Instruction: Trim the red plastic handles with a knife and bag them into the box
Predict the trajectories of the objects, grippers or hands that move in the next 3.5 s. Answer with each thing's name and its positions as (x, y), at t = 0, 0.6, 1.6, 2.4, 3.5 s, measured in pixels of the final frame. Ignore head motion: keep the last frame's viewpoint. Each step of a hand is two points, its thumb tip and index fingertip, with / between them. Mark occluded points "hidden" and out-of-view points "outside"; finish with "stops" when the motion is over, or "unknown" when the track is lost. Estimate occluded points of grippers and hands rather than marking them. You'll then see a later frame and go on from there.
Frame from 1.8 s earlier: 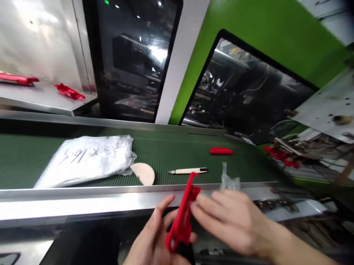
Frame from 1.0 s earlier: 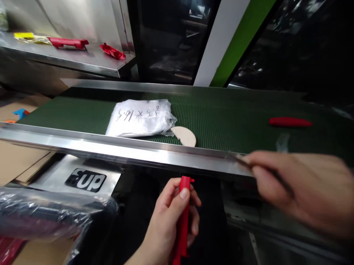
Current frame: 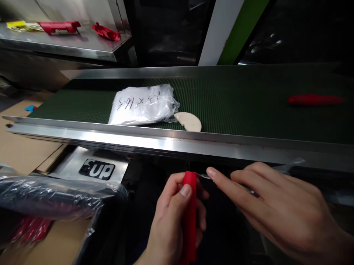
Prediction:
red plastic handle: (189, 217) (188, 216) (182, 219) (187, 222) (187, 250)
cream utility knife: (235, 185) (228, 210) (235, 201) (244, 180) (246, 207)
small clear plastic bag: (290, 166) (282, 186) (283, 185) (307, 170) (290, 177)
left hand: (188, 181)/(199, 187) (185, 175)/(196, 184) (201, 188)/(194, 184) (206, 210)/(198, 198) (187, 215)/(212, 233)
right hand: (237, 191)/(211, 171) (233, 216)/(207, 197) (243, 203)/(219, 187) (243, 187)/(224, 171) (248, 212)/(223, 201)

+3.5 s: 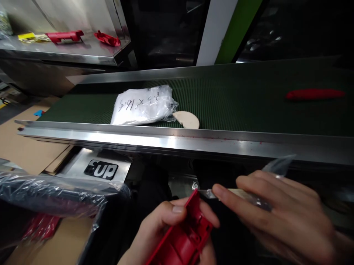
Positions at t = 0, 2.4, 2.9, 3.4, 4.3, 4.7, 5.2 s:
red plastic handle: (181, 236) (171, 188) (154, 172) (167, 203) (170, 218) (189, 218) (191, 201)
cream utility knife: (235, 194) hidden (238, 109) (244, 99) stops
small clear plastic bag: (279, 166) hidden hidden hidden (207, 191) (206, 199) (207, 199)
left hand: (182, 204)/(206, 221) (160, 154)/(181, 147) (142, 156)/(145, 162) (182, 174)/(179, 170) (190, 191)/(181, 194) (205, 208)/(194, 202) (197, 207)/(193, 189)

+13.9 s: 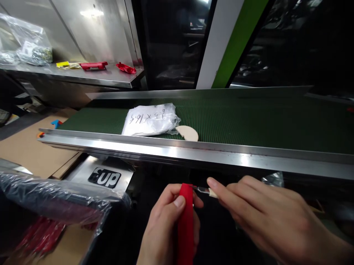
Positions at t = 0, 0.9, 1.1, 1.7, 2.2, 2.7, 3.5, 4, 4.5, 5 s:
red plastic handle: (186, 223) (186, 227) (186, 228) (185, 233) (179, 222) (176, 222) (185, 228) (183, 231) (187, 236) (190, 238)
cream utility knife: (218, 195) (219, 199) (219, 199) (219, 220) (219, 253) (225, 208) (227, 201) (233, 196) (225, 209) (228, 211)
small clear plastic bag: (273, 180) (278, 181) (279, 181) (280, 196) (272, 218) (275, 195) (290, 187) (294, 186) (285, 193) (290, 196)
left hand: (183, 194)/(199, 203) (183, 196)/(199, 208) (184, 197)/(200, 209) (182, 194)/(196, 205) (178, 183)/(191, 194) (186, 189)/(188, 191) (203, 209)/(197, 206) (199, 212)/(198, 213) (200, 215)/(203, 214) (198, 217)/(206, 219)
right hand: (238, 207)/(211, 183) (241, 209)/(213, 185) (242, 209)/(214, 185) (245, 238)/(215, 209) (228, 258)/(203, 243) (237, 220)/(216, 194) (241, 211)/(220, 191) (245, 204)/(224, 183) (242, 223)/(221, 200) (245, 224)/(224, 201)

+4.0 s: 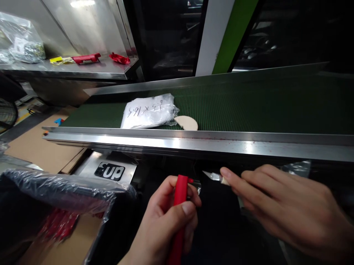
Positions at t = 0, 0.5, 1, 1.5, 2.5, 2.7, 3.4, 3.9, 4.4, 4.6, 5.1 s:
red plastic handle: (179, 217) (182, 222) (185, 224) (184, 224) (187, 229) (187, 230) (184, 231) (176, 225) (181, 208) (177, 202) (160, 204)
cream utility knife: (232, 183) (222, 195) (224, 197) (229, 199) (234, 200) (234, 199) (259, 189) (232, 108) (236, 110) stops
small clear plastic bag: (297, 169) (287, 177) (292, 179) (290, 180) (294, 182) (296, 182) hidden hidden (204, 181) (200, 190) (187, 196)
left hand: (195, 199)/(195, 200) (195, 201)/(198, 200) (193, 204)/(202, 206) (192, 204)/(201, 206) (188, 204)/(207, 215) (189, 201)/(207, 214) (189, 197)/(207, 217) (179, 187)/(188, 190) (202, 190)/(192, 190) (194, 192)/(185, 191) (178, 190)/(168, 187)
right hand: (244, 190)/(221, 170) (241, 208)/(218, 187) (244, 210)/(221, 187) (245, 214)/(222, 190) (249, 212)/(223, 195) (251, 214)/(225, 196) (265, 212)/(250, 199) (226, 105)/(228, 99) (213, 177)/(207, 162) (211, 184)/(209, 172) (203, 185)/(198, 180)

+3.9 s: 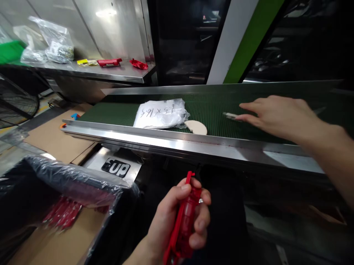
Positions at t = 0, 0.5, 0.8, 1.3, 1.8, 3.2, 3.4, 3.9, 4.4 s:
red plastic handle: (184, 219) (187, 206) (183, 201) (166, 202) (163, 184) (160, 185) (191, 202) (191, 200) (214, 198)
small clear plastic bag: hidden (211, 183) (206, 191) (192, 197) (193, 194) (197, 196) (204, 200) (204, 201) (196, 203)
left hand: (189, 185)/(196, 188) (208, 191)/(198, 191) (200, 193)/(191, 191) (184, 189)/(174, 186) (176, 187)/(166, 178) (177, 184)/(164, 179) (208, 216)/(196, 203) (196, 205)/(193, 192) (189, 192)/(187, 192)
right hand: (237, 114)/(238, 109) (221, 179)/(215, 165) (217, 187)/(215, 176) (208, 188)/(203, 183) (204, 187)/(208, 192) (206, 198)/(208, 207) (198, 201)/(204, 214) (204, 199)/(206, 196) (236, 219)/(234, 212)

